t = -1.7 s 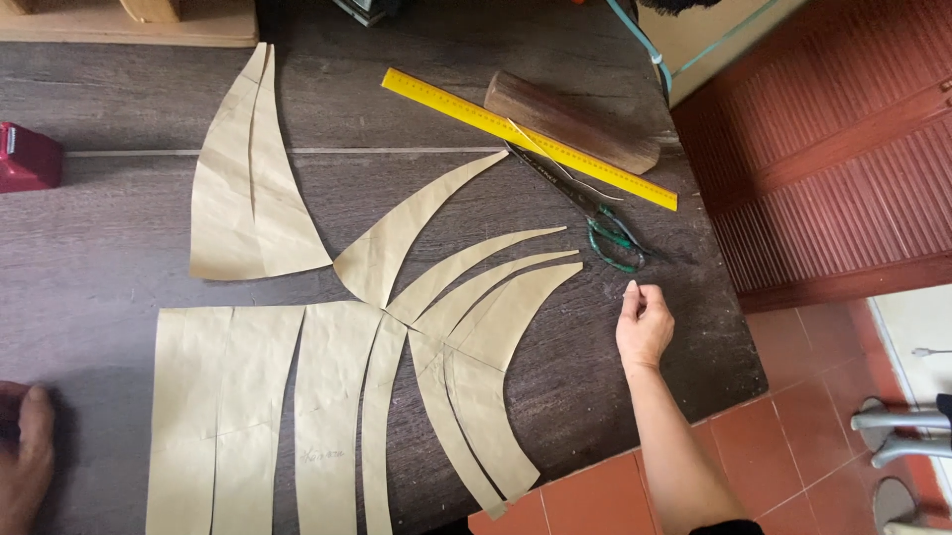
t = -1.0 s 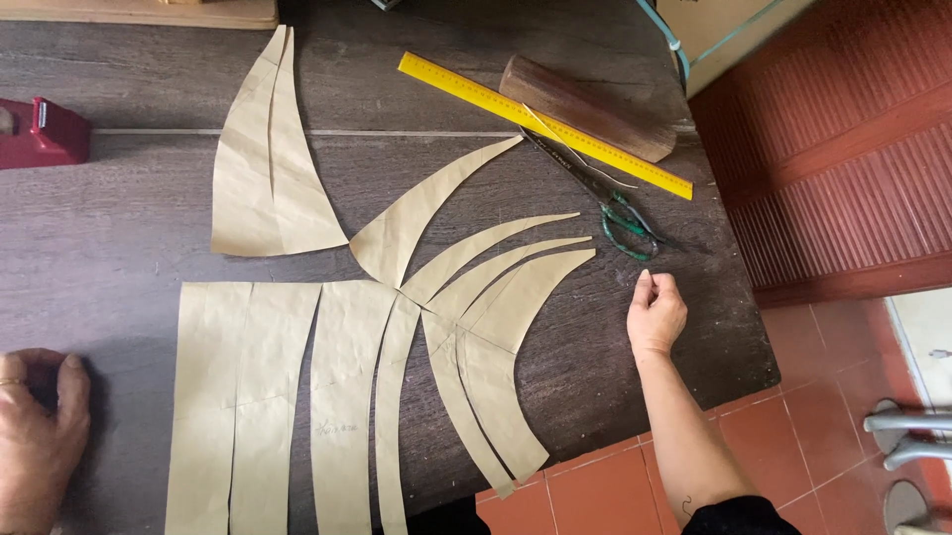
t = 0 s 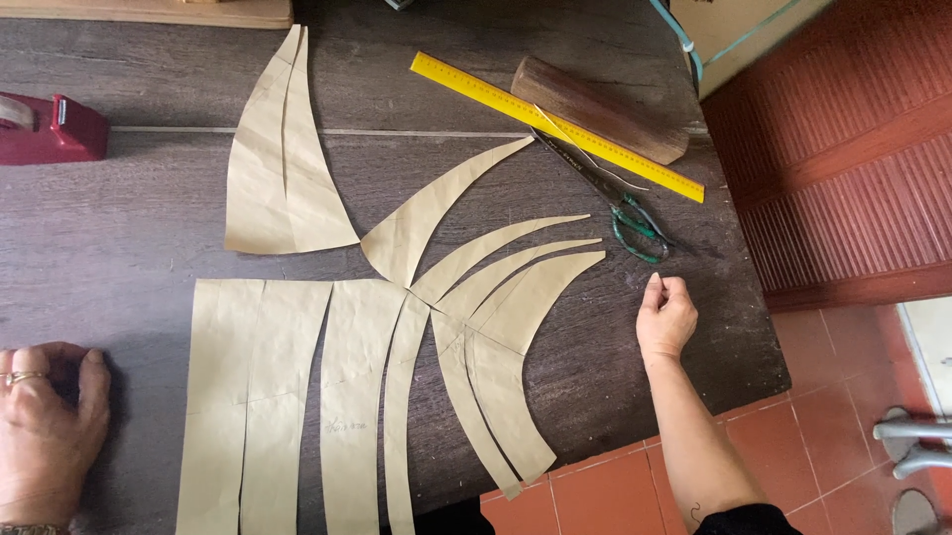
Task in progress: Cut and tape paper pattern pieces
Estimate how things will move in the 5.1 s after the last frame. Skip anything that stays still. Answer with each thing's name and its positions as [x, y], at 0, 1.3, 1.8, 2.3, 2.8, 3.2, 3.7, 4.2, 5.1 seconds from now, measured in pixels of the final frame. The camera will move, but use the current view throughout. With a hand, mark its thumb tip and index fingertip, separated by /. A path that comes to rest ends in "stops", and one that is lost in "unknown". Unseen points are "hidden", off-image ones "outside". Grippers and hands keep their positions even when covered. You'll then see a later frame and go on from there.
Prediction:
left hand: [93, 357]/[77, 363] [93, 357]/[76, 363] [92, 355]/[73, 363] [91, 356]/[72, 360] [91, 355]/[72, 362] [88, 352]/[69, 361] [353, 361]/[354, 326] [403, 328]/[403, 297] [401, 322]/[404, 289]

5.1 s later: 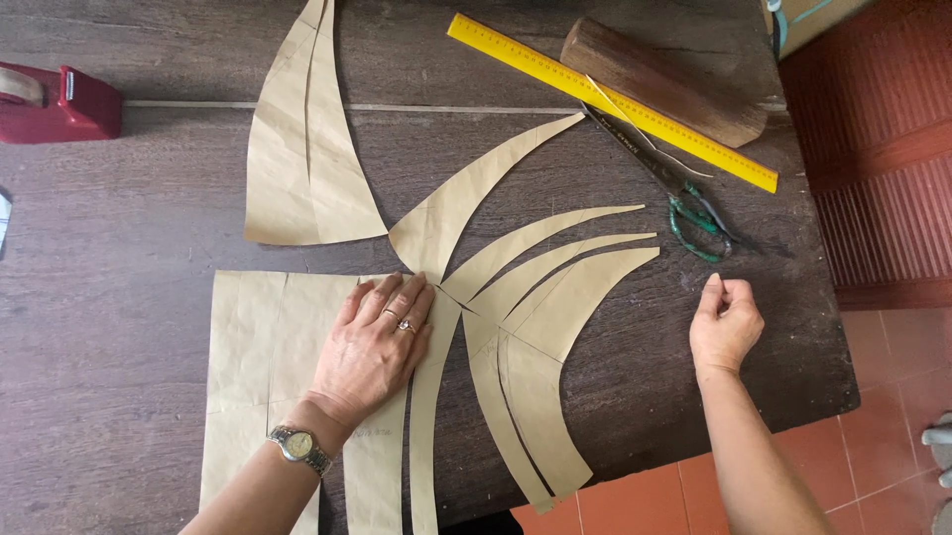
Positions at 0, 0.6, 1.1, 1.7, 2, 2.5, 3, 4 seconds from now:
right hand: [717, 279]/[716, 291] [717, 278]/[716, 291] [717, 278]/[716, 291] [717, 278]/[717, 291] [717, 278]/[715, 292] [717, 276]/[717, 291] [718, 279]/[715, 291] [652, 180]/[664, 155]

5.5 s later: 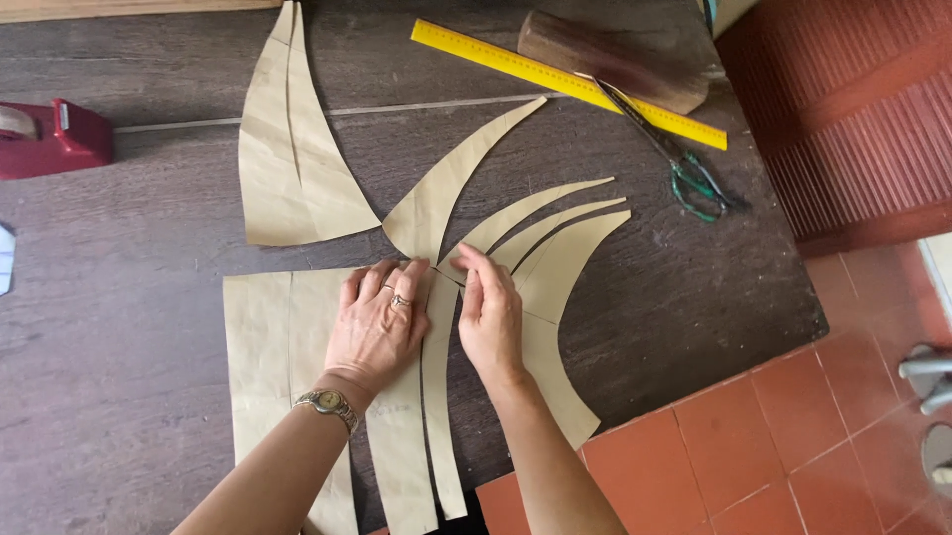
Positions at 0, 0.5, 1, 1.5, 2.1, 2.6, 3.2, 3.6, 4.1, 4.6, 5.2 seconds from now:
left hand: [418, 310]/[424, 262] [417, 308]/[423, 267] [402, 346]/[408, 302] [396, 348]/[402, 298] [353, 250]/[365, 226] [362, 239]/[369, 227] [270, 164]/[262, 139] [294, 120]/[287, 97] [393, 236]/[399, 222] [405, 222]/[414, 212] [402, 222]/[417, 212]
right hand: [474, 272]/[458, 243] [452, 279]/[439, 245] [438, 287]/[438, 253] [447, 281]/[448, 248] [446, 284]/[449, 246] [444, 286]/[443, 247] [440, 284]/[435, 254] stops

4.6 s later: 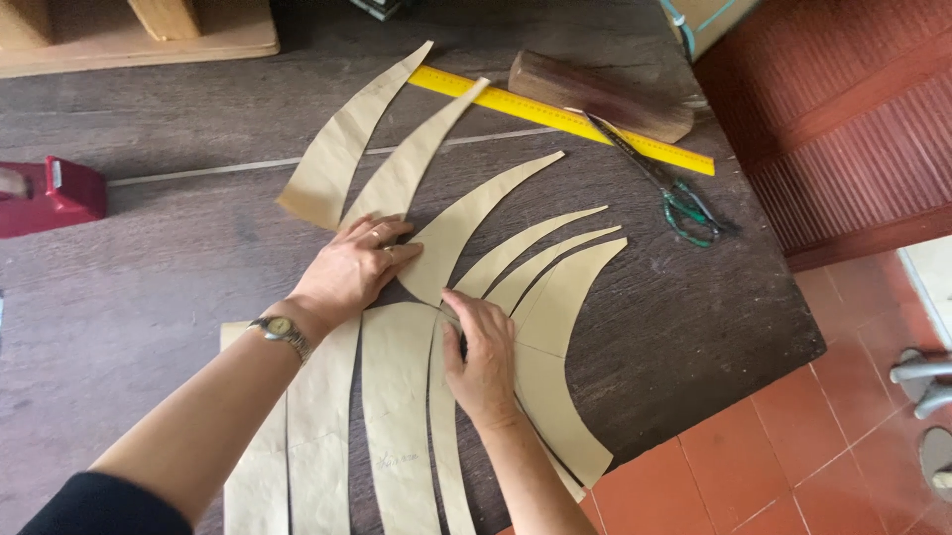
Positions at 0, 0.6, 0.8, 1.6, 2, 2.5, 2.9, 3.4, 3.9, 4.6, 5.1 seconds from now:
left hand: [407, 260]/[415, 250] [404, 260]/[418, 249] [405, 262]/[419, 249] [382, 398]/[403, 343] [379, 393]/[402, 341] [384, 388]/[405, 339] [381, 387]/[405, 338] stops
right hand: [445, 325]/[440, 292] [452, 323]/[441, 290] [450, 325]/[438, 295] [443, 327]/[433, 299] [443, 326]/[432, 308] [447, 325]/[433, 313] [448, 323]/[433, 310] [444, 325]/[430, 313] [445, 325]/[432, 315] [605, 318]/[605, 308] [635, 338]/[625, 349]

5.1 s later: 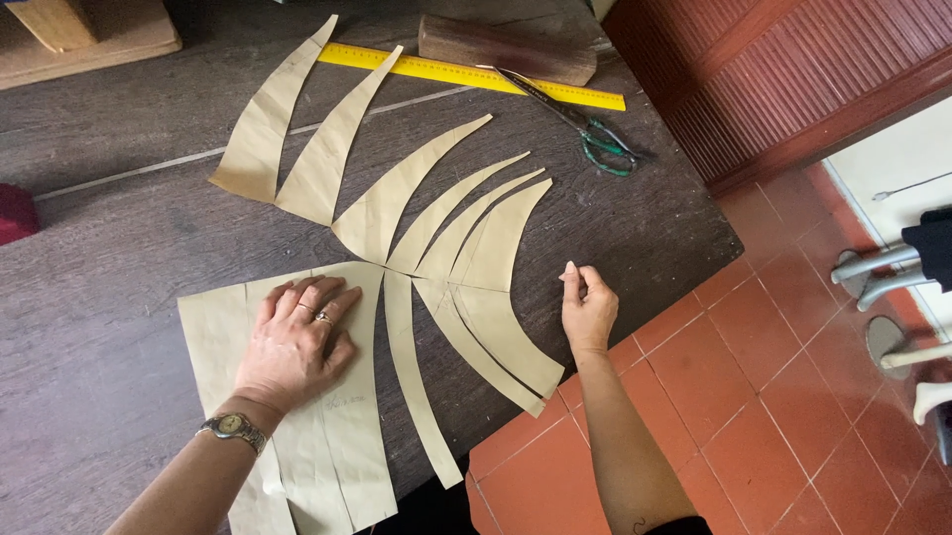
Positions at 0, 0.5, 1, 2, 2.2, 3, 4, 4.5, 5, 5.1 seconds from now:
left hand: [340, 341]/[356, 297] [343, 338]/[359, 295] [343, 338]/[359, 295] [344, 340]/[360, 296] [343, 340]/[359, 296] [370, 276]/[382, 242] [374, 280]/[384, 243] [384, 302]/[399, 276] stops
right hand: [570, 267]/[564, 279] [570, 266]/[564, 278] [571, 266]/[565, 278] [448, 271]/[427, 262] [437, 270]/[418, 263] stops

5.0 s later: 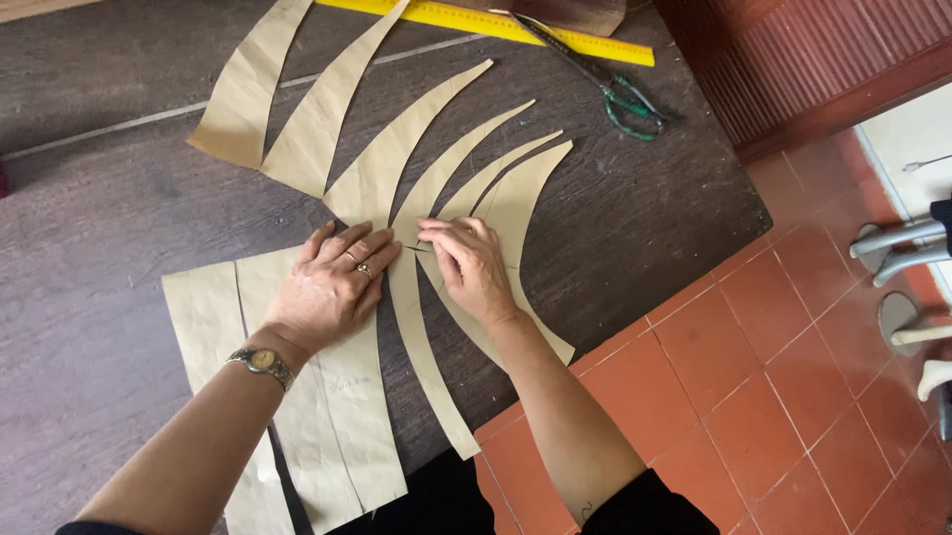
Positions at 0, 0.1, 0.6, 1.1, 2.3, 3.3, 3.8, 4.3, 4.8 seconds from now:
left hand: [382, 277]/[400, 249] [381, 277]/[400, 249] [383, 279]/[400, 250] [384, 281]/[400, 250] [395, 286]/[399, 250] [400, 285]/[402, 247] [401, 285]/[405, 253] [405, 281]/[412, 250] [408, 282]/[414, 251]
right hand: [437, 244]/[417, 239] [436, 244]/[416, 240] [438, 242]/[417, 237] [439, 243]/[418, 238] [439, 239]/[417, 237] [435, 282]/[412, 259] [435, 280]/[415, 259] [611, 250]/[600, 234] [558, 260]/[546, 244]

